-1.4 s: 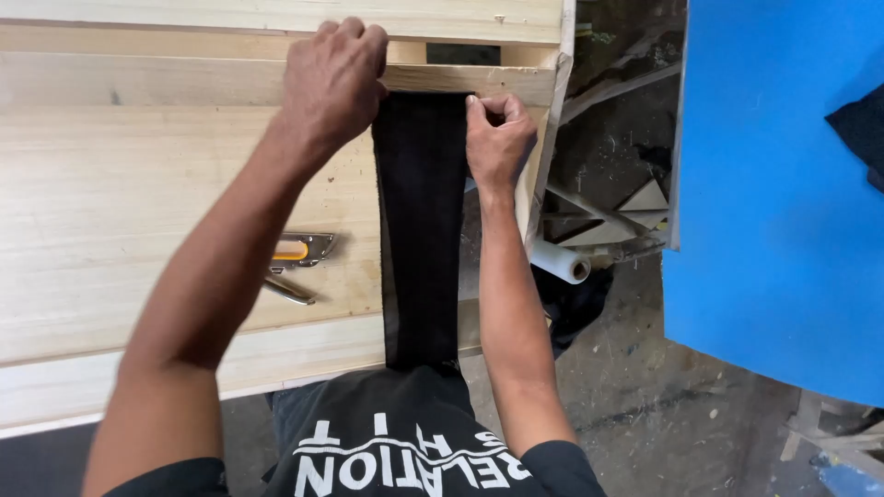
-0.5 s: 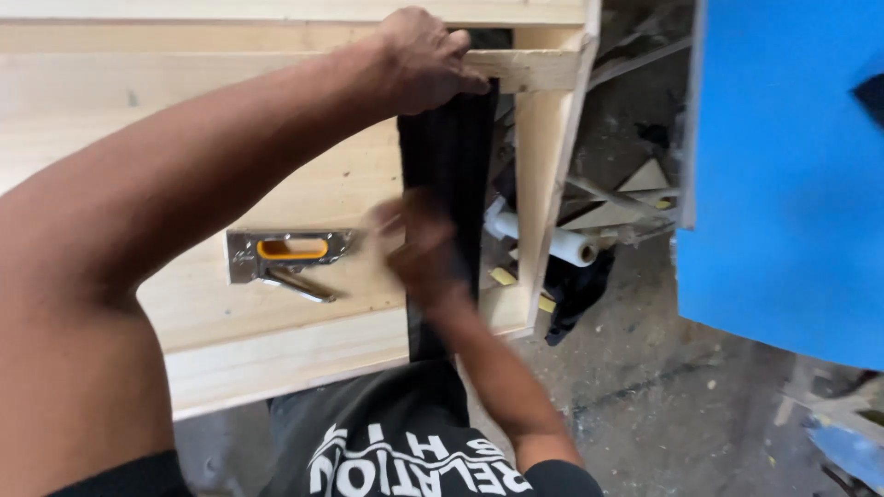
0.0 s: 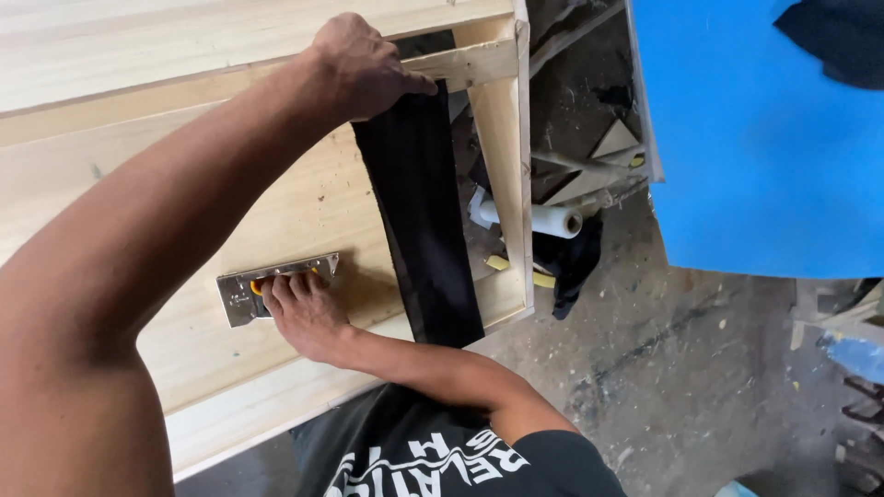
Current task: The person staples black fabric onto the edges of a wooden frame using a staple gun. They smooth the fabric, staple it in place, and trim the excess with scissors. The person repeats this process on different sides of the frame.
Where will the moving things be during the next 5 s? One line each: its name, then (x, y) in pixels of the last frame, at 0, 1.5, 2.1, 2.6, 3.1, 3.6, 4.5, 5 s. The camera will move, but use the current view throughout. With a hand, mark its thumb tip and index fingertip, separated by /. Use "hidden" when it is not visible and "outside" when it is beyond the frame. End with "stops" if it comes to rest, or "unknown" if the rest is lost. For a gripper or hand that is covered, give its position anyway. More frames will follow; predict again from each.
metal staple gun with yellow grip: (276, 286) (453, 105) (429, 154) (350, 121) (368, 139) (368, 129) (385, 121) (416, 130)
left hand: (387, 93)/(427, 79) (376, 82)/(435, 92) (340, 77)/(337, 74) (336, 89)/(339, 86) (334, 89)/(336, 91) (295, 74)/(302, 74) (329, 81)/(301, 71) (360, 97)/(299, 78)
right hand: (289, 313)/(266, 278) (458, 134)/(471, 156) (442, 178)/(464, 212) (374, 157)/(397, 164) (388, 169)/(412, 184) (388, 158)/(414, 184) (403, 149)/(429, 178) (429, 158)/(454, 188)

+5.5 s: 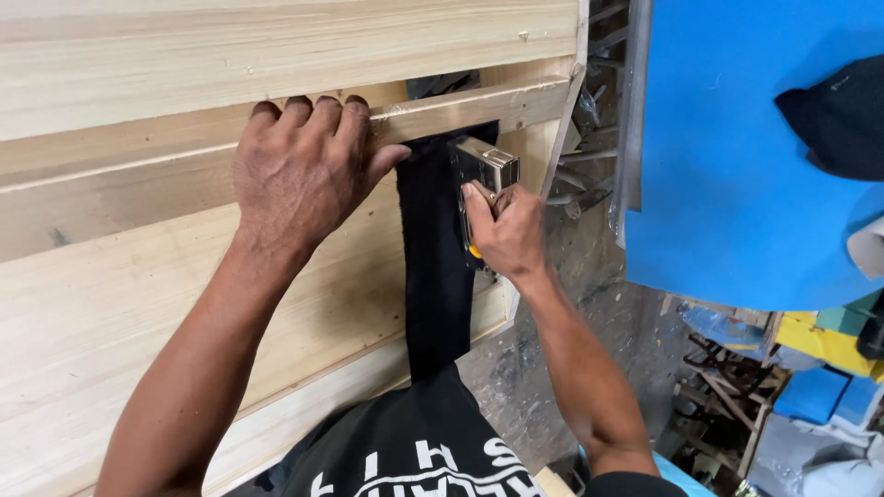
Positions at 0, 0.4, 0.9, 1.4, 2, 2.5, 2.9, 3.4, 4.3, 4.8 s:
long black fabric strip: (437, 262) (437, 262) (437, 262) (437, 262) (431, 263) (447, 296) (481, 366) (477, 326) (459, 322) (469, 335)
metal staple gun with yellow grip: (481, 182) (494, 191) (495, 176) (531, 256) outside outside (536, 18) (550, 48) stops
left hand: (417, 147)/(345, 118) (418, 143)/(344, 111) (416, 142)/(343, 111) (401, 144)/(336, 114) (420, 314)/(400, 301) (467, 378)/(456, 372) (519, 443)/(496, 424) (502, 382)/(472, 364) (440, 383)/(447, 377) (464, 407)/(462, 406)
right hand: (466, 190)/(483, 230) (485, 199)/(527, 242) (484, 179)/(527, 225) (530, 264)/(551, 299) outside (476, 388)/(472, 390) (500, 407)/(498, 398) (498, 394)/(489, 379) (489, 369)/(487, 360) (503, 327)/(504, 316)

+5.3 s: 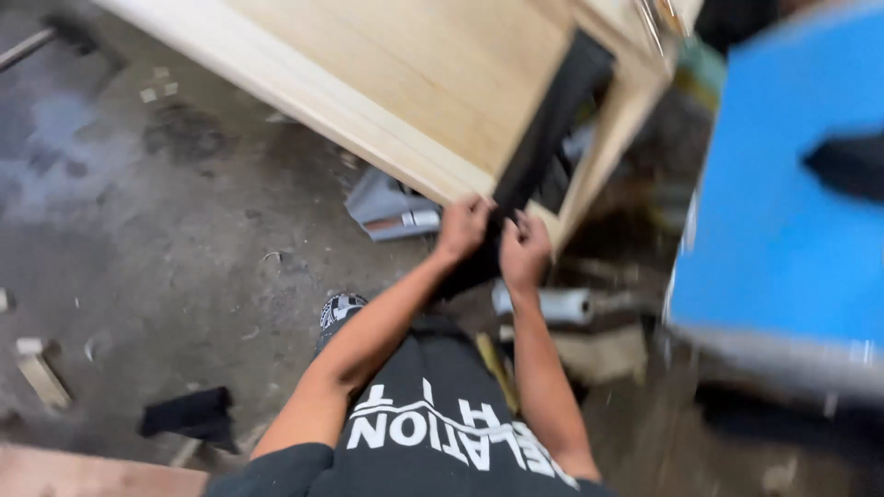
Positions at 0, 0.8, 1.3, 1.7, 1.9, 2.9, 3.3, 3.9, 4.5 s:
long black fabric strip: (532, 159) (541, 148) (544, 145) (537, 146) (535, 148) (513, 173) (508, 175) stops
left hand: (489, 201)/(491, 209) (488, 204)/(495, 214) (497, 208)/(490, 219) (484, 203)/(481, 216) (485, 208)/(480, 219) (461, 221)/(461, 226) (456, 224)/(454, 229) stops
right hand: (508, 220)/(517, 213) (497, 219)/(497, 212) (493, 226)/(492, 230) (541, 220)/(548, 216) (523, 187)/(507, 184) (493, 234)/(492, 240) (497, 244)/(495, 252) (498, 245)/(493, 254) (497, 248)/(492, 258)

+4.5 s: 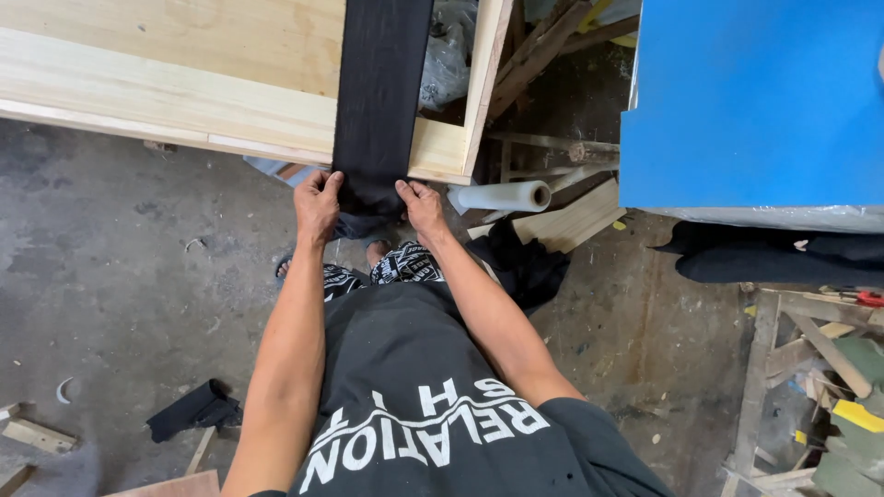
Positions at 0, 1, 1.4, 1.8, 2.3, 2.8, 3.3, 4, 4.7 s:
long black fabric strip: (380, 90) (382, 68) (382, 42) (379, 34) (376, 58) (381, 66) (384, 65) (365, 122) (313, 170)
metal staple gun with yellow grip: hidden hidden outside outside outside outside outside (381, 47) (159, 181)
left hand: (336, 173)/(336, 186) (338, 167)/(337, 170) (349, 154)/(347, 160) (340, 144)/(341, 162) (331, 169)/(335, 174) (337, 163)/(341, 179) (344, 165)/(345, 182) (322, 152)/(309, 170) (291, 151)/(293, 164)
right hand: (400, 183)/(399, 196) (394, 176)/(394, 188) (389, 181)/(391, 179) (402, 165)/(402, 178) (384, 186)/(382, 197) (395, 187)/(397, 202) outside (499, 9)/(495, 0) (323, 137)/(316, 126)

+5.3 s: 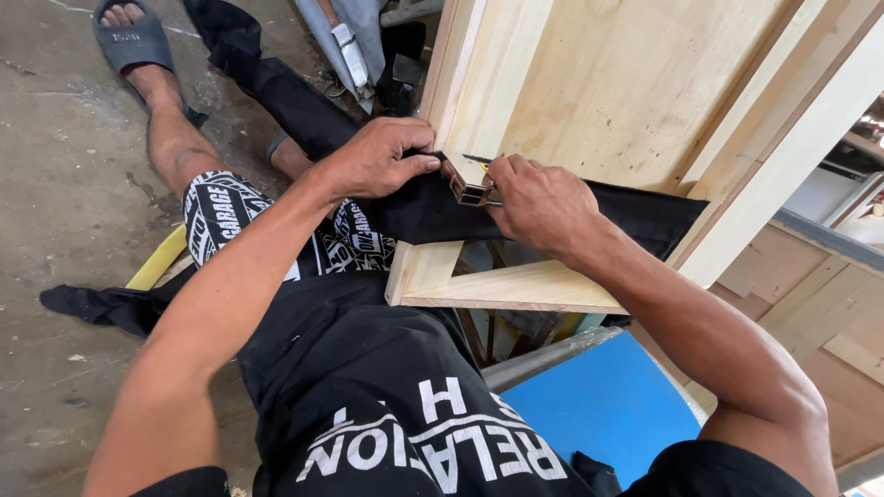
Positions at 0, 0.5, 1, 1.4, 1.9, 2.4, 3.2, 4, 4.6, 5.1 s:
long black fabric strip: (435, 214) (433, 194) (433, 187) (433, 183) (446, 182) (623, 265) (616, 326) (572, 350) (621, 315) (570, 326)
metal staple gun with yellow grip: (472, 179) (456, 84) (446, 69) (441, 43) (492, 16) outside outside outside outside outside
left hand: (442, 158)/(415, 161) (438, 140)/(410, 142) (436, 132)/(406, 137) (434, 127)/(405, 132) (442, 125)/(411, 131) (519, 221)/(503, 211) (551, 343)/(542, 358) (505, 377)/(492, 366) (550, 338)/(539, 368) (473, 356)/(463, 344)
right hand: (493, 203)/(505, 186) (492, 183)/(501, 168) (491, 182)/(502, 163) (485, 174)/(499, 155) (494, 169)/(510, 154) (646, 355)/(651, 373) (649, 428)/(634, 424) (585, 432)/(577, 414) (632, 412)/(621, 395) (586, 442)/(578, 433)

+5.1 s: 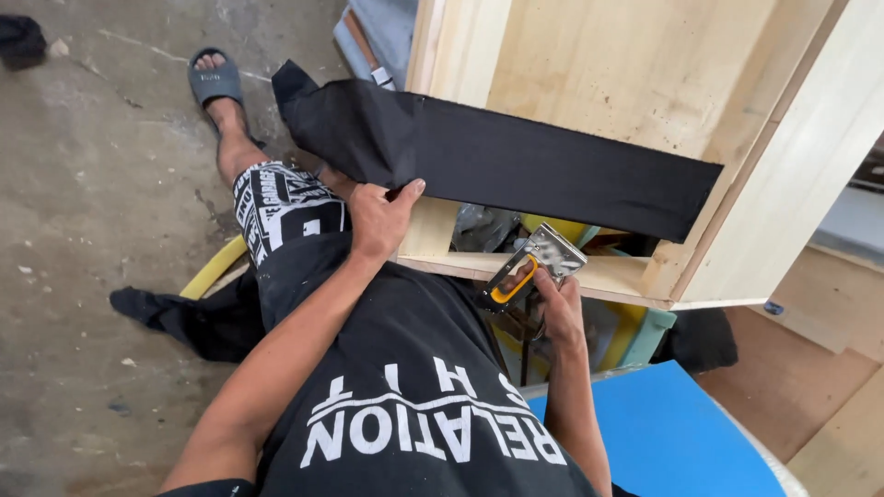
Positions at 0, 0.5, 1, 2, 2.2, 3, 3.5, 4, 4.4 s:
long black fabric strip: (511, 159) (460, 167) (416, 160) (405, 153) (405, 148) (550, 142) (621, 69) (576, 77) (542, 90)
metal staple gun with yellow grip: (535, 268) (451, 236) (364, 216) (355, 203) (357, 201) (533, 230) (604, 327) (516, 322) (472, 274)
left hand: (410, 188)/(404, 181) (366, 194)/(355, 194) (335, 195)/(331, 196) (326, 187)/(322, 190) (326, 185)/(322, 189) (395, 140)/(384, 129) (457, 146)/(406, 125) (471, 139)/(415, 133) (454, 156)/(417, 140)
right hand: (520, 259)/(516, 258) (452, 255)/(484, 269) (366, 236)/(391, 223) (362, 226)/(378, 210) (364, 223)/(381, 205) (527, 260)/(549, 261) (586, 362)/(607, 372) (508, 331)/(494, 330) (458, 275)/(432, 288)

